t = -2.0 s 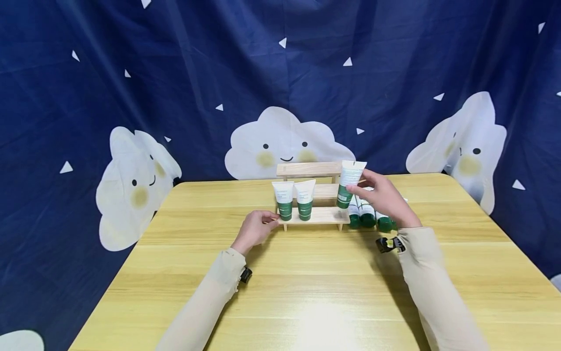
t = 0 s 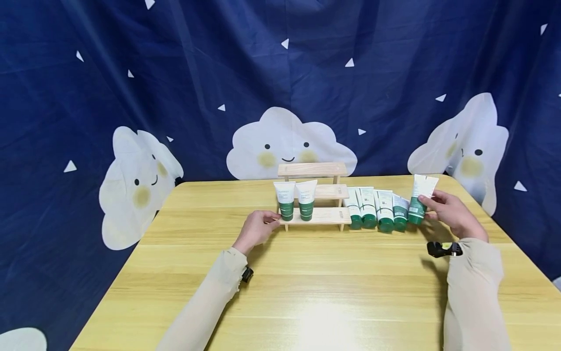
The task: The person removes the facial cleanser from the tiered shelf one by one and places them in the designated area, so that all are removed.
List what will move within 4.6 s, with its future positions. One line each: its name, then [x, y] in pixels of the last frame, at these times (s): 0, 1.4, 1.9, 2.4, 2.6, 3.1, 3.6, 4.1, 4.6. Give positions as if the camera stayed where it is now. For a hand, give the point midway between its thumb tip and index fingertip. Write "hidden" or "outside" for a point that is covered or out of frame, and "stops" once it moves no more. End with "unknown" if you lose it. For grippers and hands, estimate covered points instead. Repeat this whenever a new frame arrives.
white and green facial cleanser tube: [421, 199] [415, 216] stops
right hand: [420, 196] [424, 207] [423, 196] [412, 181] [403, 177] [383, 171] [352, 176] [320, 193] [309, 201]

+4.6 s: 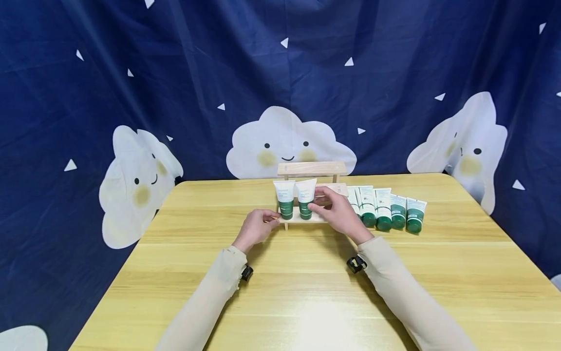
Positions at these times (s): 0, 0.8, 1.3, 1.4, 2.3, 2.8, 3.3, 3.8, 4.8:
white and green facial cleanser tube: [306, 199] [308, 200] [318, 191] [322, 188] [377, 166] [415, 169] [435, 179] [441, 195] [429, 214]
right hand: [308, 200] [310, 201] [320, 190] [324, 187] [384, 164] [426, 167] [444, 176] [447, 191] [439, 209]

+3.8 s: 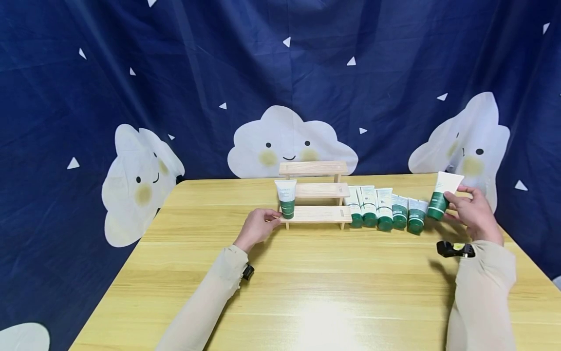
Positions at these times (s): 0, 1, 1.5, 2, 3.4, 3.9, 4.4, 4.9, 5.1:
white and green facial cleanser tube: [443, 195] [431, 214] stops
right hand: [448, 191] [441, 209] [440, 209] unknown

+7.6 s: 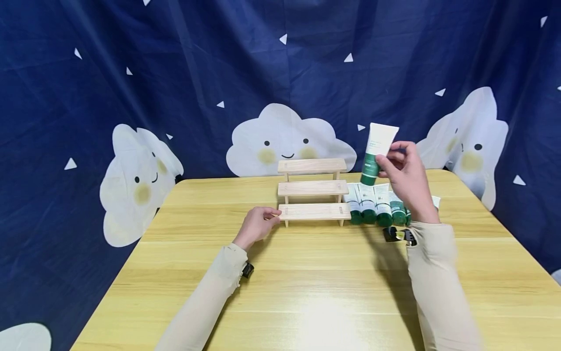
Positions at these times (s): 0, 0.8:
white and green facial cleanser tube: [376, 153] [451, 170]
right hand: [384, 153] [460, 165]

